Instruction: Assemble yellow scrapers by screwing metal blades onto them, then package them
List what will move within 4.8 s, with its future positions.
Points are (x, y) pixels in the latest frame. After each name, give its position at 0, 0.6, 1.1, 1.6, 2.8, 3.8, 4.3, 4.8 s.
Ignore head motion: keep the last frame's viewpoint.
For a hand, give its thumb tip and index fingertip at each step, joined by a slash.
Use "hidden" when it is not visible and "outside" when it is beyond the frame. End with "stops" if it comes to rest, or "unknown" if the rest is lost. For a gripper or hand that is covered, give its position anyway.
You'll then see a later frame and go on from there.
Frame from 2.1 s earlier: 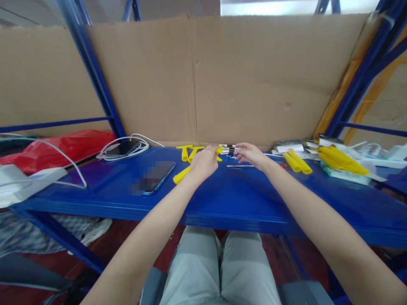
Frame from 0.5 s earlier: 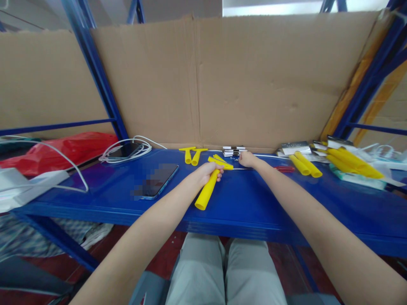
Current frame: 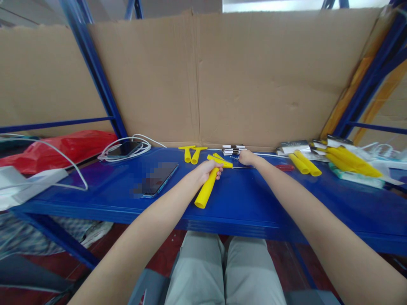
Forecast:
left hand: (222, 167)/(224, 164) (222, 165)/(223, 162) (224, 165)/(226, 163) (225, 164)/(227, 161) (226, 166)/(229, 164) (228, 164)/(230, 162) (227, 162)/(228, 160) (228, 160)/(227, 159)
right hand: (239, 160)/(238, 159) (232, 152)/(231, 154) (230, 161)/(232, 161) (229, 162)/(231, 161) (230, 165)/(233, 161) (230, 162)/(231, 158) (229, 158)/(232, 160) (229, 156)/(233, 160)

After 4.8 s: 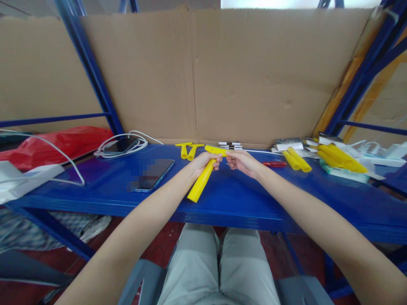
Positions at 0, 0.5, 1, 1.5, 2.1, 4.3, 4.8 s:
right hand: (224, 152)/(228, 156) (222, 155)/(226, 159) (223, 157)/(224, 161) (225, 158)/(225, 161) (223, 158)/(224, 160) (260, 166)/(263, 165) (258, 167)/(259, 168)

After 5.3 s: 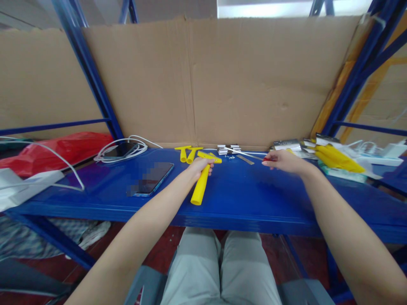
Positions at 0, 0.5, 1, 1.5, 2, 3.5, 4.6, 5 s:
red-handled screwdriver: (263, 159) (262, 166) (261, 167) (262, 167) (261, 167) (253, 164) stops
left hand: (215, 161)/(213, 160) (214, 162)/(212, 162) (215, 163)/(213, 162) (216, 163)/(215, 163) (217, 164)/(216, 164) (208, 166)/(208, 168) stops
right hand: (261, 163)/(266, 166) (262, 172)/(264, 172) (261, 173)/(264, 173) (261, 173)/(264, 174) (260, 173)/(264, 173) (256, 169)/(259, 166) stops

